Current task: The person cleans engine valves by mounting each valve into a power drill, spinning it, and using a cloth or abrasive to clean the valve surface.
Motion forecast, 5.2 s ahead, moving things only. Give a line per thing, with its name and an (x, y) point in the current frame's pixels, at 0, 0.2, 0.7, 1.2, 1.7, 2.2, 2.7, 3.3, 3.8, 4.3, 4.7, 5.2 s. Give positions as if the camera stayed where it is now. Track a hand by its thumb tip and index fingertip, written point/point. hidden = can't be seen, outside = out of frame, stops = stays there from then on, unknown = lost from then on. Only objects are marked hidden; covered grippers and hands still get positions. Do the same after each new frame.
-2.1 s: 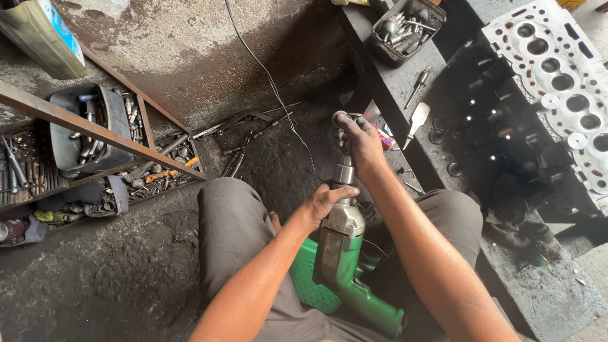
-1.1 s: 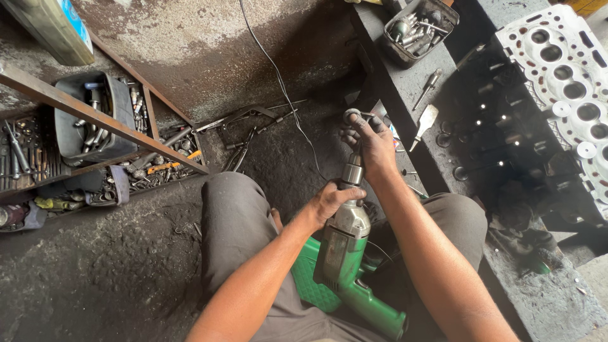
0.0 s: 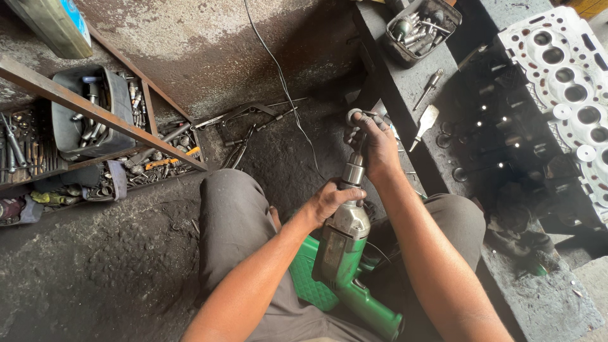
left hand: (361, 195)/(361, 197) (362, 194)/(361, 197) (361, 195)/(361, 182) (361, 197)/(362, 183) (362, 197)/(361, 186) (363, 198)/(362, 187) (363, 198)/(363, 187) (364, 199)/(364, 182) stops

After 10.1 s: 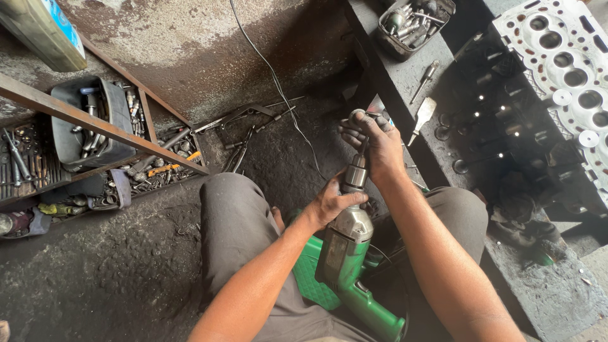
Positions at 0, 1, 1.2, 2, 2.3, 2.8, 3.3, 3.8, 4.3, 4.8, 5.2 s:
right hand: (361, 115)/(357, 115) (361, 115)/(356, 118) (362, 116)/(359, 114) (356, 120)/(356, 112) (359, 127)/(359, 110) (363, 127)/(365, 113) (364, 125)/(367, 118) (365, 117)/(368, 107) (385, 114)/(372, 103) (376, 118)/(369, 103) (376, 119)/(365, 104)

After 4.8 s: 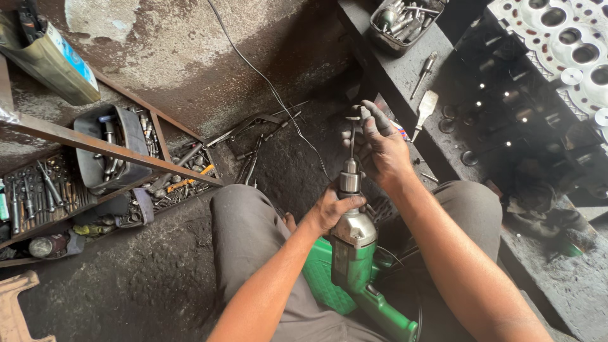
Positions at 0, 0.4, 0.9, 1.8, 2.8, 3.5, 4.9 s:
small dark piece of abrasive paper: (365, 113) (365, 116) (368, 126) (371, 127) (372, 128) (369, 126) (374, 127)
right hand: (370, 118)/(363, 103) (370, 118)/(359, 105) (379, 111)/(351, 120) (351, 122)/(348, 127) (353, 124)/(351, 122) (348, 128)/(349, 114) (353, 121)/(350, 120)

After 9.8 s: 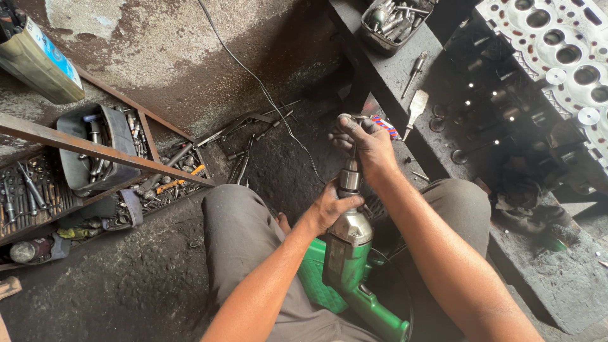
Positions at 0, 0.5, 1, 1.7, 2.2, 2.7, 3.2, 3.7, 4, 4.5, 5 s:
steel engine valve: (356, 133) (357, 135) (349, 131) (345, 131) (346, 133) (351, 133) (349, 136) (347, 138) (346, 140) (355, 135) (353, 135)
small dark piece of abrasive paper: (367, 125) (367, 125) (467, 151) (490, 182) (365, 109) (365, 124) (364, 124) (360, 126) (361, 124) (357, 142) (357, 147)
left hand: (360, 201)/(358, 189) (361, 201)/(360, 187) (353, 200)/(356, 176) (349, 200)/(352, 177) (352, 202)/(355, 183) (357, 204)/(360, 184) (360, 205)/(361, 184) (360, 205)/(360, 183) (360, 207)/(360, 182) (364, 206)/(364, 186) (363, 207)/(363, 188)
right hand: (345, 119)/(343, 119) (347, 124)/(340, 120) (451, 153)/(457, 141) (479, 192)/(479, 175) (367, 115)/(357, 92) (351, 129)/(347, 113) (350, 127)/(346, 120) (349, 126)/(344, 121) (352, 124)/(348, 126) (356, 128)/(348, 137) (350, 140)/(345, 153)

